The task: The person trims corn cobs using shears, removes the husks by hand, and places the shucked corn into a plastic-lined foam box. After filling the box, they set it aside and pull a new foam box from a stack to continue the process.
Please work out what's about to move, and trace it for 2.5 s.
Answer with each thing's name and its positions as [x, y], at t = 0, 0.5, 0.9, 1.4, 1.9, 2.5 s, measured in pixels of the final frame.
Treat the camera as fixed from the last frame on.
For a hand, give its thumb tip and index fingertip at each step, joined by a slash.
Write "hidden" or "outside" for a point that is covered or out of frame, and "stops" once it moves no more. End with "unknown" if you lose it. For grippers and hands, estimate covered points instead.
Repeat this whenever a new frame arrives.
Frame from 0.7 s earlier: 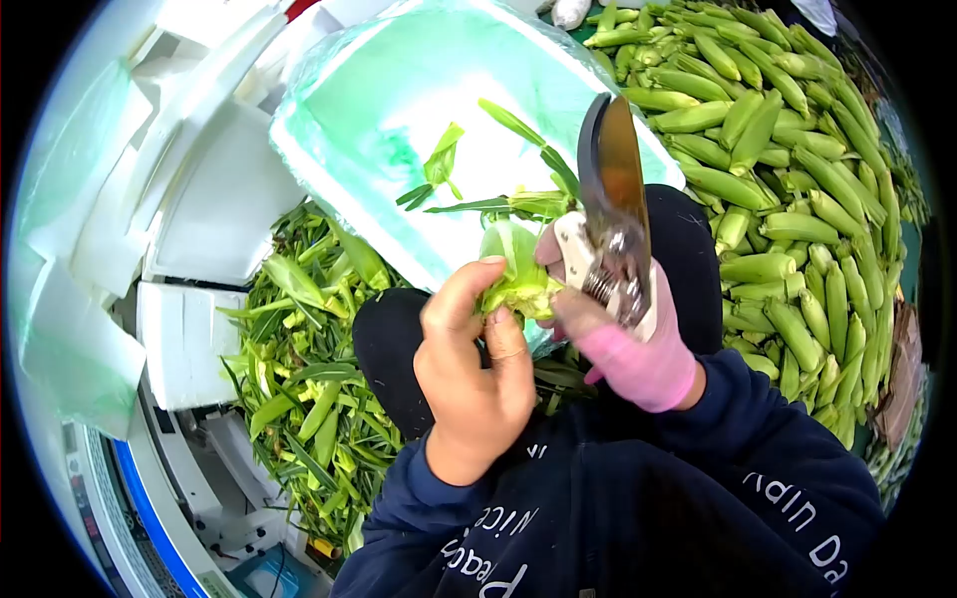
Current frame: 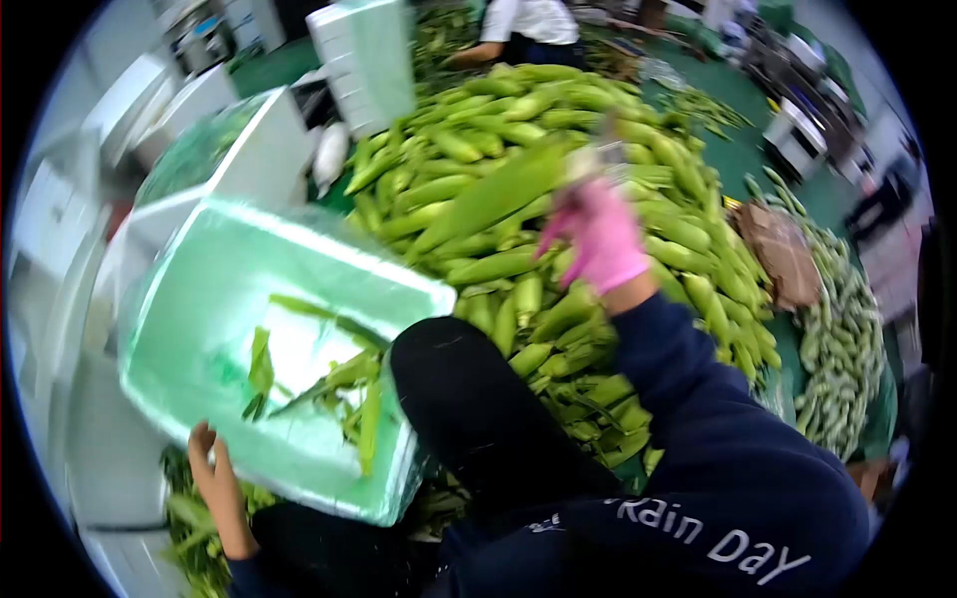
plastic-lined white foam box: [284, 356] [283, 370] [300, 367] [183, 361] hidden hidden
pruning shears with red handles: [603, 164] [326, 264] [336, 276] [489, 56] hidden hidden
left hand: [217, 434]/[203, 416] [421, 419]/[397, 386] [403, 415]/[390, 402] [43, 396]/[64, 352] unknown
right hand: [576, 173]/[559, 182] [310, 290]/[315, 262] [319, 284]/[334, 281] [417, 62]/[424, 86] unknown

